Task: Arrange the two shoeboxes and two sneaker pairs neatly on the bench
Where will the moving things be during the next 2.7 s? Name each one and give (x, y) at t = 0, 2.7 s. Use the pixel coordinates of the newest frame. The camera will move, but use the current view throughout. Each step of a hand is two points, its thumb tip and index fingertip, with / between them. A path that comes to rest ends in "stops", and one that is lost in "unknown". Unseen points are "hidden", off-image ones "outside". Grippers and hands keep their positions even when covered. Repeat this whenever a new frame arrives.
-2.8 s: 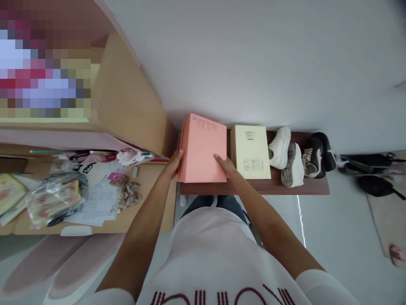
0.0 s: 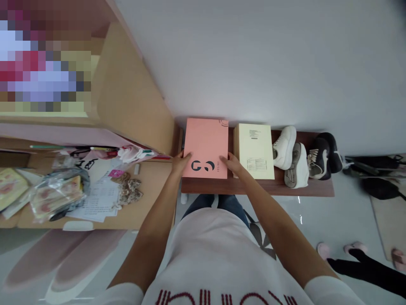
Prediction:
left hand: (192, 153)/(189, 150) (255, 150)/(245, 145)
right hand: (219, 156)/(220, 153) (266, 152)/(256, 145)

